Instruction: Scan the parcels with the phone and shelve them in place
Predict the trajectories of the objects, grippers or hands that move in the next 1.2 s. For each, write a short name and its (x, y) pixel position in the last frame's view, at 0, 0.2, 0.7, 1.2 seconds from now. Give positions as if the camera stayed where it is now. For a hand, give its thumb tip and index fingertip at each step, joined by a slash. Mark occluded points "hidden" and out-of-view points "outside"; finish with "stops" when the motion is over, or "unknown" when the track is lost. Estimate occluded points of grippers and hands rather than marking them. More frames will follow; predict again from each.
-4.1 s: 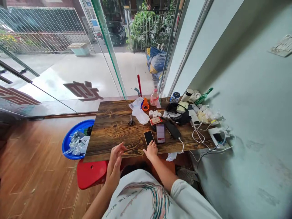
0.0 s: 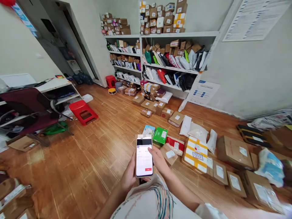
smartphone with light pink edge: (144, 156) (131, 123) (116, 90) (122, 79)
left hand: (135, 155)/(138, 147) (125, 120)/(127, 121) (112, 88)/(115, 91) (119, 77)/(122, 80)
right hand: (148, 148)/(146, 152) (131, 120)/(132, 118) (119, 90)/(117, 89) (122, 81)/(123, 79)

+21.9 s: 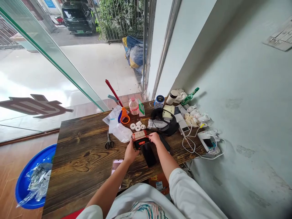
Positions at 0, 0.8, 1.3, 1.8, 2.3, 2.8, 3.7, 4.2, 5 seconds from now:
white label paper roll: (143, 127) (143, 124) (153, 126) (151, 137) (144, 137) (140, 136) hidden hidden hidden
right hand: (146, 136)/(148, 138) (141, 124)/(142, 124) (153, 123)/(152, 124) (149, 135)/(147, 136) (142, 134)/(144, 133) (138, 136)/(140, 135) (141, 139)/(142, 139) (143, 139)/(143, 140) (144, 147)/(148, 139)

